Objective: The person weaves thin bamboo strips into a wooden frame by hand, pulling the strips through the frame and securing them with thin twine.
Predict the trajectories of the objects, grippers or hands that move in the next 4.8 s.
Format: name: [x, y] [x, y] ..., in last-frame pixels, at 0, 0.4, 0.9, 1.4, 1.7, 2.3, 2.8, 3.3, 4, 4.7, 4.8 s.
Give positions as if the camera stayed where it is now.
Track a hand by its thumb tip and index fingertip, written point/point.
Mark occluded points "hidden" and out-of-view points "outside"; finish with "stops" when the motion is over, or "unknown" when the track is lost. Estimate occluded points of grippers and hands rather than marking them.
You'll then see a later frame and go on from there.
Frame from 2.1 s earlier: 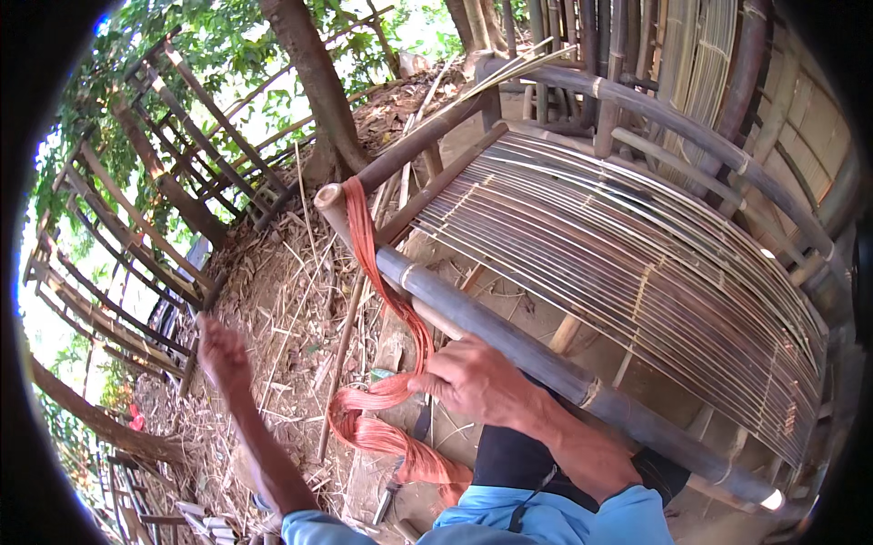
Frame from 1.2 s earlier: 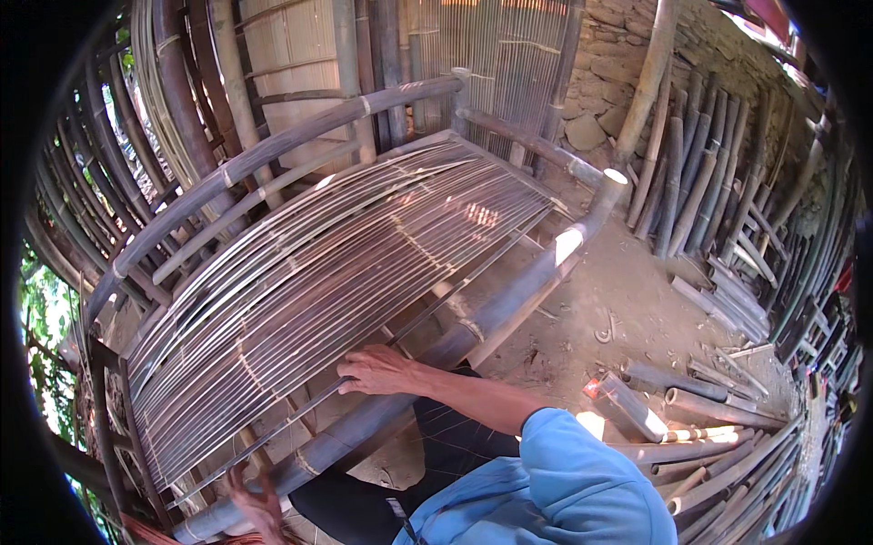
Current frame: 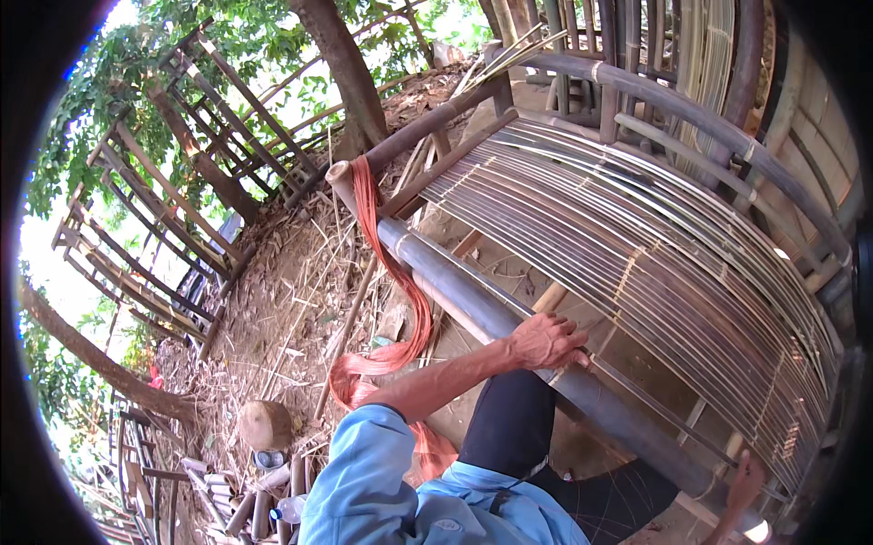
thin dark bamboo strip: [597, 362] [576, 360] [565, 346] [569, 346] [567, 344] [536, 290] [536, 305] [534, 315] [547, 321] [526, 300] [522, 300]
left hand: [584, 359]/[571, 341] [562, 347]/[560, 326] [445, 291]/[433, 284] [365, 309]/[368, 318] [368, 319]/[353, 301] [473, 253]/[439, 225] [478, 252]/[459, 233] [459, 239]/[441, 232] [462, 247]/[442, 238] [461, 239]/[447, 228] [456, 243]/[443, 236]
right hand: [747, 455]/[746, 467] [743, 459]/[749, 461] [714, 459]/[720, 466] [678, 434]/[692, 445] [651, 414]/[670, 410] [675, 405]/[691, 415] [645, 399]/[656, 406] [642, 404]/[655, 417] [650, 409]/[660, 416] [628, 389]/[640, 390] [626, 383]/[640, 396]

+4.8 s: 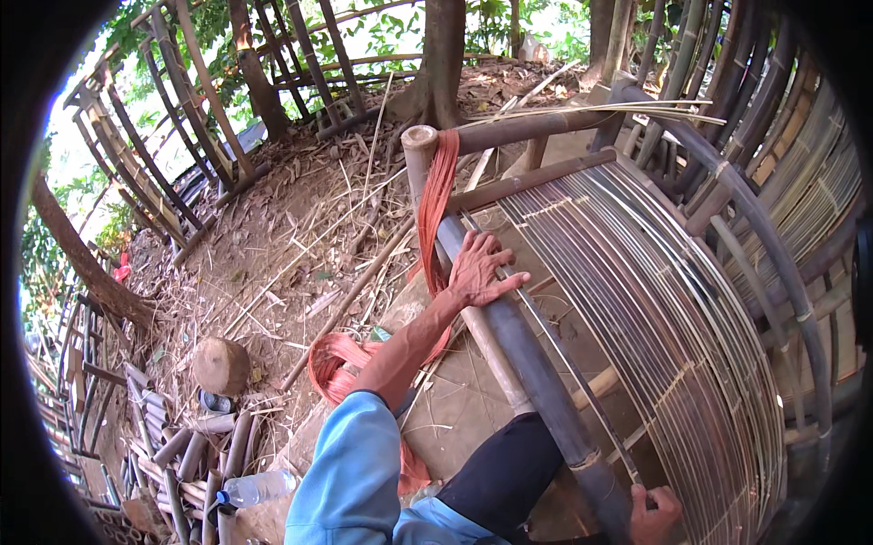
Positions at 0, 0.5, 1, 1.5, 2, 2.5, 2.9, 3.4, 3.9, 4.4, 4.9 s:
thin dark bamboo strip: [576, 375] [583, 378] [580, 394] [594, 396] [597, 402] [599, 411] [603, 423] [601, 431] [588, 429] stops
thin orange twine strand: hidden hidden hidden hidden hidden hidden hidden [462, 343] [190, 288] [529, 306] [537, 303]
left hand: [526, 281]/[509, 261] [525, 282]/[508, 264] [560, 357]/[553, 329] [562, 378]/[548, 354] [565, 378]/[549, 355] [568, 383]/[551, 359] [558, 350]/[541, 315] [482, 354]/[483, 356] [194, 175]/[202, 164] [520, 269]/[521, 260] [525, 268]/[525, 257]
right hand: [636, 485]/[640, 498] [637, 486]/[643, 498] [633, 497]/[635, 506] [624, 489]/[629, 499] [625, 485]/[631, 498] [625, 489]/[631, 501] [625, 485]/[631, 492] [622, 482]/[628, 493] [613, 407]/[620, 403] [541, 308]/[546, 298] [563, 304]/[554, 306]

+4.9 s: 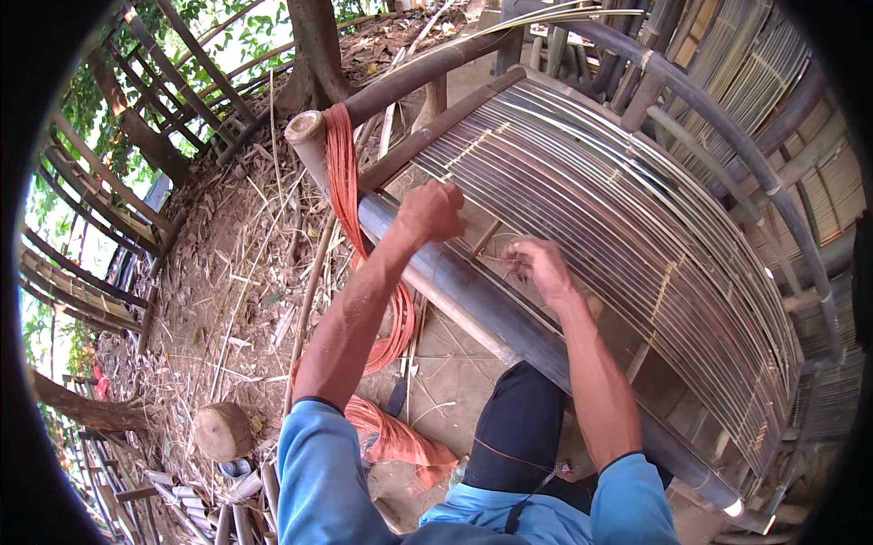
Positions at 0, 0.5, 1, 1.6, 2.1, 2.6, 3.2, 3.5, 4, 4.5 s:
thin orange twine strand: [488, 253] [508, 273] [469, 266] [710, 350] [334, 383] [316, 408] [495, 303] [497, 306] [492, 301] [499, 310]
left hand: [462, 222]/[458, 210] [499, 273]/[500, 196] [347, 287]/[343, 302] [540, 382]/[520, 343] [93, 362]/[107, 385] [226, 419]/[209, 394] [469, 230]/[443, 220] [464, 216]/[453, 225] [472, 235]/[453, 229] [466, 201]/[465, 196]
right hand: [516, 245]/[507, 250] [512, 251]/[505, 254] [480, 247]/[482, 236] unknown

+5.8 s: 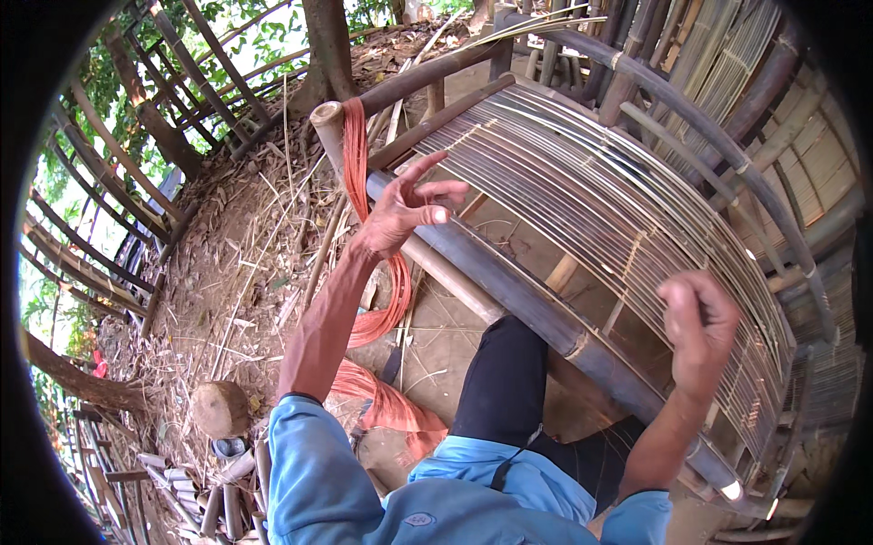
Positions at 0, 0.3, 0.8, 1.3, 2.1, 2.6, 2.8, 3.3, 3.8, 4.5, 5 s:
thin dark bamboo strip: [559, 301] [559, 301] [559, 301] [559, 301] [559, 301] [557, 304] [565, 305] [561, 299] [555, 298] [539, 275] [539, 275]
thin orange twine strand: [546, 245] [499, 250] [486, 242] [473, 270] [504, 287] [496, 271] [406, 280] [365, 312] [438, 253] [430, 291] [435, 272]
left hand: [448, 216]/[445, 157] [487, 269]/[488, 167] [470, 249]/[488, 182] [435, 182]/[400, 163] [217, 392]/[203, 377] [425, 252]/[424, 249] [317, 290]/[323, 295] [235, 391]/[225, 387] [435, 248]/[425, 246] [433, 308]/[434, 318] [459, 221]/[447, 233]
right hand: [664, 285]/[654, 289] [521, 253]/[525, 254] [495, 238]/[508, 197] [508, 378]/[485, 283] [662, 387]/[664, 385] [610, 351]/[612, 346] [629, 345]/[630, 346] [610, 334]/[614, 338] [609, 332]/[614, 339] [442, 266]/[432, 276] [426, 287]/[427, 300]

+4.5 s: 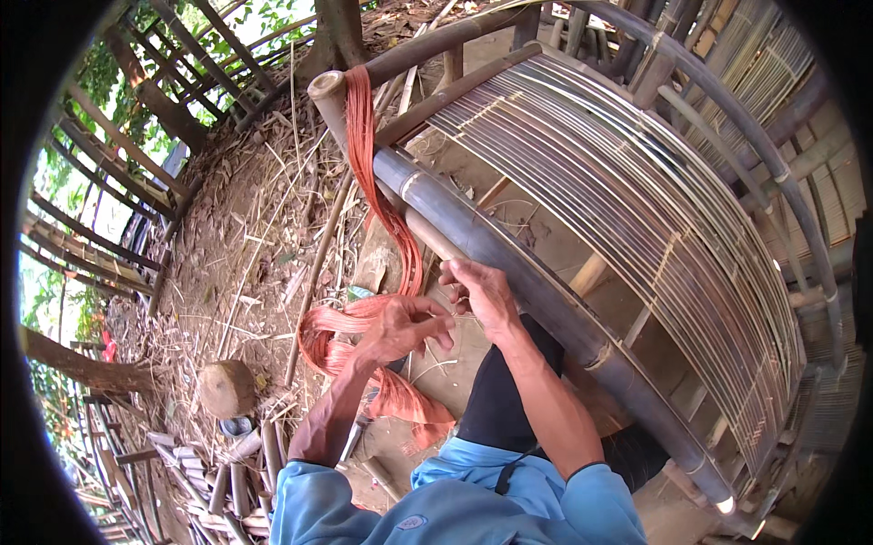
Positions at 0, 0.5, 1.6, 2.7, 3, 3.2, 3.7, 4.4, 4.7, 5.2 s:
thin orange twine strand: [442, 289] [449, 267] [351, 226] [508, 192] [506, 193] [437, 182] [337, 276] [503, 272] [420, 280] [513, 217]
left hand: [445, 309]/[446, 319] [477, 208]/[464, 219] [166, 170]/[178, 162] [473, 167]/[491, 141] [459, 195]/[477, 161] [305, 165]/[319, 153] [138, 398]/[127, 393] [465, 280]/[470, 281] [298, 320]/[297, 321] [342, 289]/[319, 267]
right hand: [457, 261]/[445, 270] [438, 288]/[439, 300] [516, 284]/[521, 271] [535, 199]/[522, 197] [538, 199]/[530, 203] [554, 197]/[552, 200] [532, 208]/[542, 191] [541, 241]/[548, 253] [533, 240]/[540, 253] [506, 231]/[515, 239]

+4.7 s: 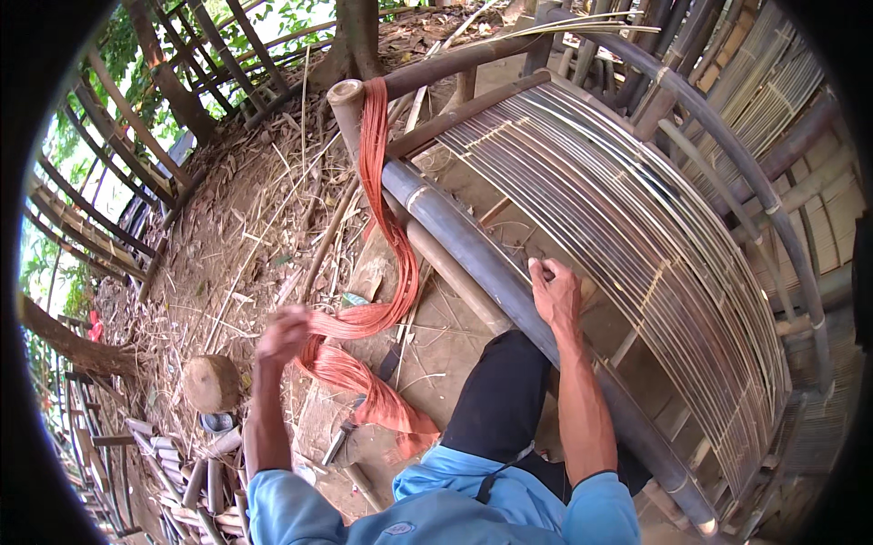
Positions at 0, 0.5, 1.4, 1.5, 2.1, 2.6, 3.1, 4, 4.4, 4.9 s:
thin dark bamboo strip: hidden hidden hidden hidden hidden [585, 265] [607, 292] [588, 309] [556, 279] [556, 279]
thin orange twine strand: [423, 289] [516, 237] [466, 223] [464, 221] [448, 243] [434, 253] [340, 220] [425, 202] [501, 233] [498, 231]
left hand: [298, 317]/[298, 318] [344, 292]/[323, 268] [427, 202]/[432, 243] [422, 200]/[426, 239] [431, 216]/[433, 252] [417, 235]/[426, 265] [276, 234]/[294, 248] [353, 162]/[364, 144] [484, 197]/[483, 196] [486, 206]/[485, 194]
right hand: [534, 260]/[539, 273] [508, 249]/[516, 258] [484, 227]/[497, 229] [485, 227]/[498, 228] [453, 245]/[468, 248] [453, 258]/[465, 253] [629, 317]/[636, 305] [600, 336]/[606, 329] [539, 247]/[540, 240] [515, 231]/[513, 235]

